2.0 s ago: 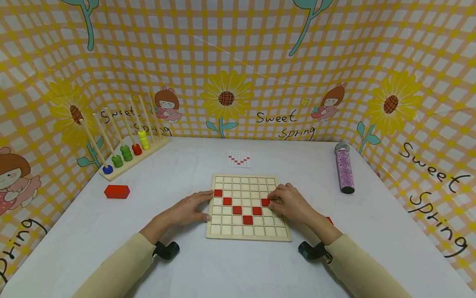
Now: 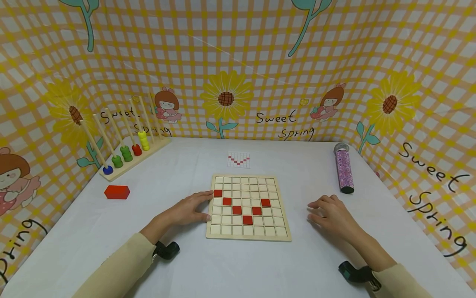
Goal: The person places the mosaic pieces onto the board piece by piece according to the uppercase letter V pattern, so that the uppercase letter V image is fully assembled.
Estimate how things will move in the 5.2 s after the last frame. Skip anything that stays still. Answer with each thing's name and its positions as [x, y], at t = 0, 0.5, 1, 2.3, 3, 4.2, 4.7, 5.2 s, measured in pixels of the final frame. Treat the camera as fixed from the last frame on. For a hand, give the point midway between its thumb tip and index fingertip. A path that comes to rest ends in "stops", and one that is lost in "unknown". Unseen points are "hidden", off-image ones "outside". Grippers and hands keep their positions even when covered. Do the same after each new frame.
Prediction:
red square mosaic tile: hidden hidden [326, 220] [326, 222] [315, 216] [290, 202] [282, 198] [277, 195]
right hand: [320, 210] [328, 214] [333, 219] [340, 222] [330, 216] [305, 202] [297, 198] [291, 194]

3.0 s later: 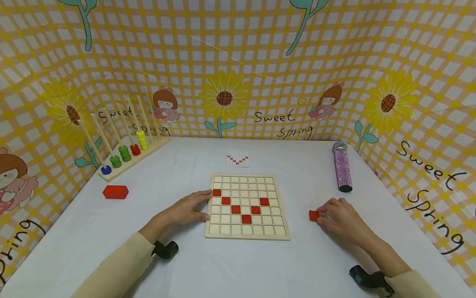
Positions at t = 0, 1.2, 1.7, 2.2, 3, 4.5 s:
red square mosaic tile: [314, 215] [288, 201] [281, 197] [275, 194] stops
right hand: [329, 215] [303, 201] [295, 197] [290, 193] stops

